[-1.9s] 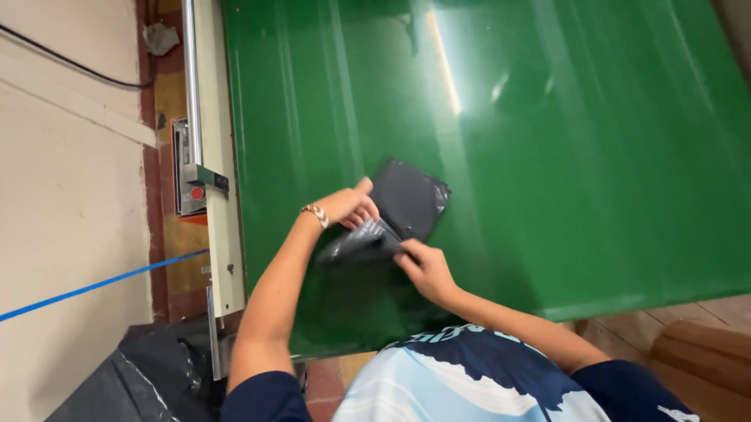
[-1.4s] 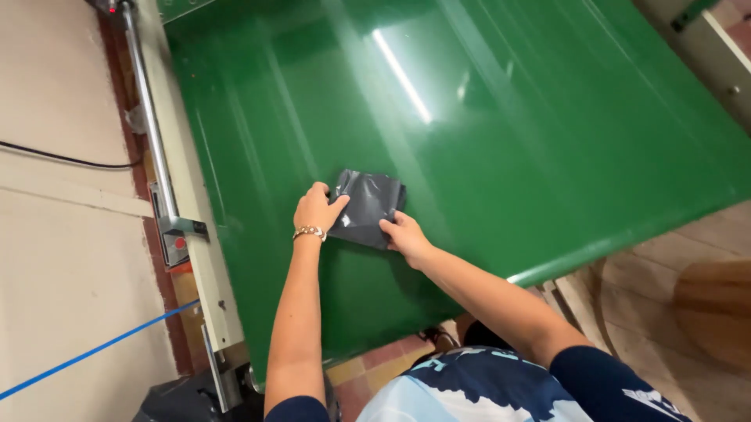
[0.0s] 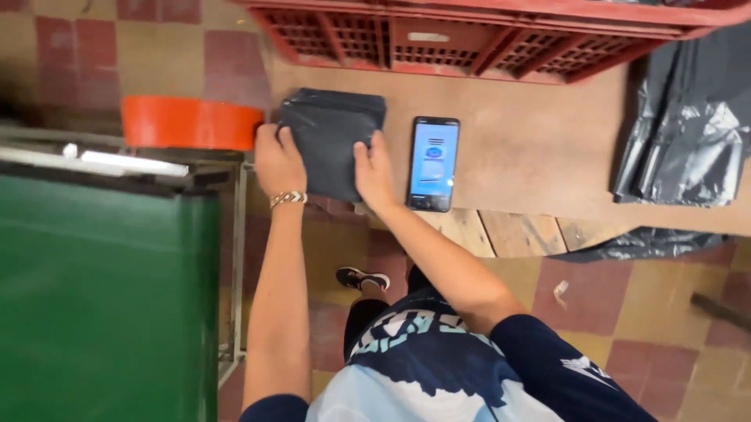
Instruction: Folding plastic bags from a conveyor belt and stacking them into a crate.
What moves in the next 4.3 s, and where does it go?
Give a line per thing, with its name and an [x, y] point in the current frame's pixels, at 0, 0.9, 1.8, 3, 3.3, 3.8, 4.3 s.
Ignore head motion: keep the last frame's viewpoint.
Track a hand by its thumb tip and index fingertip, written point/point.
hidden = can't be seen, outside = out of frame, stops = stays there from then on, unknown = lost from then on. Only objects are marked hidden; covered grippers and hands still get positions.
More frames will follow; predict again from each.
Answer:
black plastic bag: [329, 150] [330, 137] [330, 137] [337, 123] stops
left hand: [281, 128]/[278, 128] [289, 116]/[286, 108] [295, 129]/[286, 118] [286, 160]/[291, 164] [292, 161]/[293, 166] [297, 191]/[293, 190] [260, 393]/[238, 382]
right hand: [358, 141]/[372, 130] [314, 120]/[329, 61] [332, 112]/[335, 89] [284, 132]/[287, 101] [291, 157]/[290, 95] [296, 164]/[293, 103] [235, 280]/[227, 244]

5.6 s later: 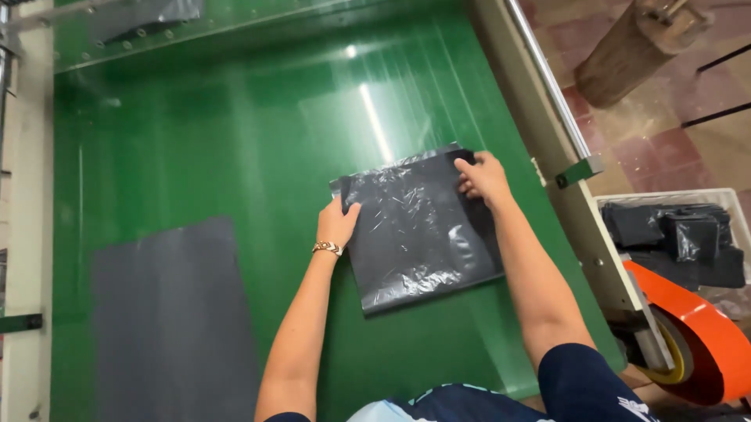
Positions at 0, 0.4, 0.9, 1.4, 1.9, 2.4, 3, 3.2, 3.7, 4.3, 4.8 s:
black plastic bag: [420, 229] [410, 228] [424, 249] [423, 255] [417, 256] [445, 268] [458, 263] [451, 263] stops
black plastic bag: [174, 328] [174, 328] [174, 328] [174, 328] [174, 328] [174, 328] [174, 328] [174, 328] [187, 349] [212, 280] [213, 288]
left hand: [359, 205]/[352, 203] [354, 199]/[340, 194] [342, 213]/[394, 217] [372, 266]/[351, 245] [399, 315]/[386, 278] [416, 262]/[422, 280] [425, 283]/[400, 261] [316, 390]/[300, 356] [217, 421]/[196, 394] [39, 304]/[114, 297] [107, 297]/[71, 287]
right hand: [452, 161]/[471, 158] [438, 166]/[465, 149] [465, 208]/[467, 201] [477, 276]/[471, 254] [459, 235]/[468, 204] [440, 317]/[443, 325] [487, 312]/[499, 294] [376, 385]/[365, 367] outside [203, 245]/[217, 248] [217, 233]/[223, 206]

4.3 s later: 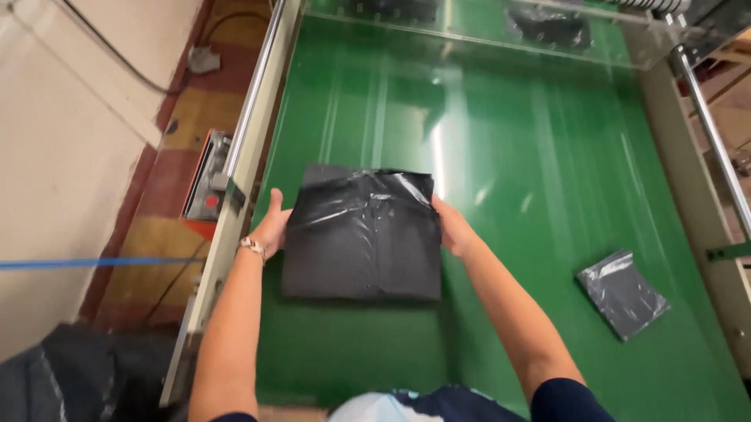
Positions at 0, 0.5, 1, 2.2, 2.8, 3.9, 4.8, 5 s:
black plastic bag: [364, 234] [361, 242] [365, 242] [383, 288] [394, 282] [568, 283] outside outside
left hand: [274, 190]/[314, 212] [319, 209]/[306, 187] [304, 186]/[351, 205] [371, 338]/[364, 338] [396, 268]/[374, 255] [597, 267]/[583, 245] outside outside
right hand: [430, 196]/[418, 205] [416, 193]/[428, 173] [416, 202]/[412, 184] [358, 345]/[356, 338] [415, 299]/[408, 296] [622, 308]/[643, 295] outside outside

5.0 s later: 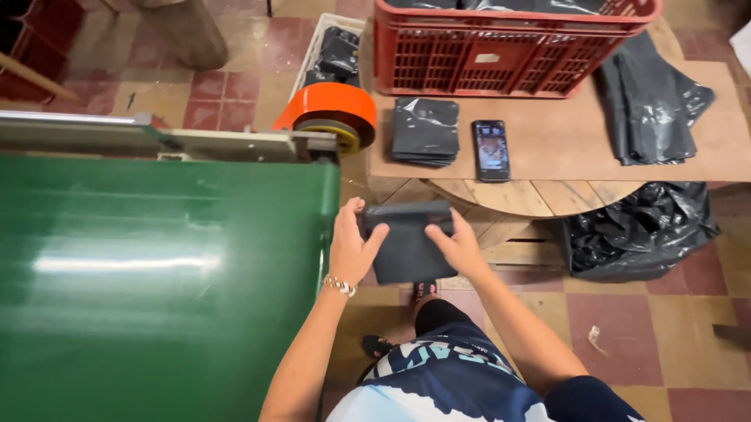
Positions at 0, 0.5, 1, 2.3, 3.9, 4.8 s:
stack of folded black bags: [424, 135] [424, 135] [432, 125] [450, 143] hidden hidden
black plastic bag: [410, 241] [430, 134] [430, 126] hidden hidden hidden
black plastic bag: hidden hidden hidden hidden [135, 260] [226, 368]
left hand: [385, 225]/[359, 203] [393, 129]/[392, 133] [406, 114]/[388, 111] [421, 152]/[406, 145] [402, 250]/[370, 244] [334, 397]/[328, 387]
right hand: [429, 226]/[432, 211] [456, 112]/[460, 110] [450, 111]/[463, 111] [474, 126]/[477, 101] [480, 36]/outside [356, 272]/[339, 277]

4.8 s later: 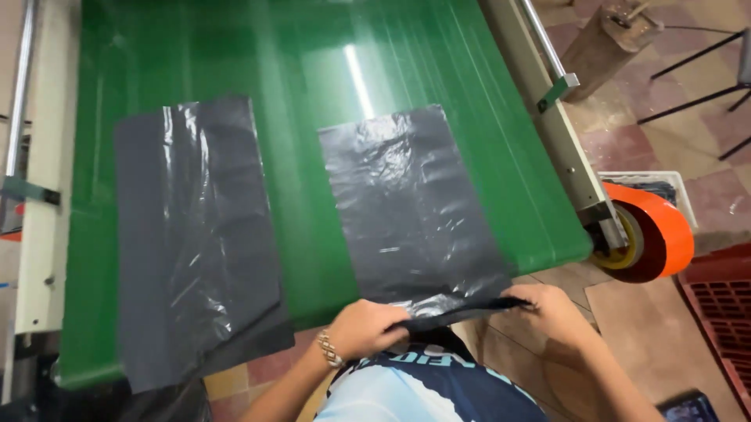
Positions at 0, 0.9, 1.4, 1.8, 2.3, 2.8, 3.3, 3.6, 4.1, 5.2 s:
black plastic bag: [413, 223] [397, 185] [400, 201] [402, 211] [432, 218] [443, 213] [443, 205] [442, 215] stops
black plastic bag: [202, 240] [202, 240] [202, 240] [202, 240] [202, 240] [202, 240] [202, 240] [202, 240] [190, 240] [172, 251]
left hand: [406, 325]/[408, 316] [368, 152]/[360, 147] [312, 182]/[346, 185] [370, 258]/[358, 238] [421, 231]/[426, 238] [423, 193]/[408, 199] [393, 218]/[384, 208] [270, 322]/[262, 298] [216, 304]/[227, 305] [209, 371]/[209, 344]
right hand: [512, 309]/[501, 294] [411, 141]/[418, 125] [448, 202]/[444, 200] [454, 227]/[450, 221] [417, 262]/[406, 255] [472, 232]/[476, 230] [414, 224]/[411, 192] [427, 212]/[422, 187] [296, 345]/[271, 291] [248, 348]/[224, 323]

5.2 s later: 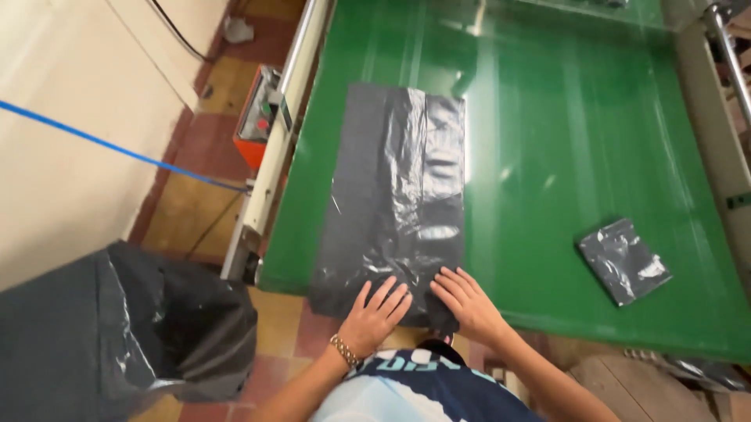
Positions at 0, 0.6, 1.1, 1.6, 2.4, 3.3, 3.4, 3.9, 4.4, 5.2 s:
black plastic bag: [397, 205] [401, 185] [408, 144] [407, 153] [398, 158] [409, 202] [415, 225] [423, 213] [521, 250] [605, 268]
left hand: [394, 321]/[410, 297] [346, 243]/[345, 237] [358, 88]/[357, 100] [357, 121]/[352, 122] [323, 123]/[353, 142] [387, 252]/[382, 248] [393, 238]/[395, 241] [409, 195]/[394, 188] [510, 224]/[504, 215] [595, 247]/[586, 229]
right hand: [437, 314]/[433, 283] [450, 273]/[449, 263] [458, 111]/[464, 111] [454, 112]/[467, 103] [449, 165]/[445, 158] [388, 251]/[386, 239] [402, 266]/[393, 259] [438, 227]/[432, 226] [524, 264]/[550, 251] [641, 286]/[666, 274]

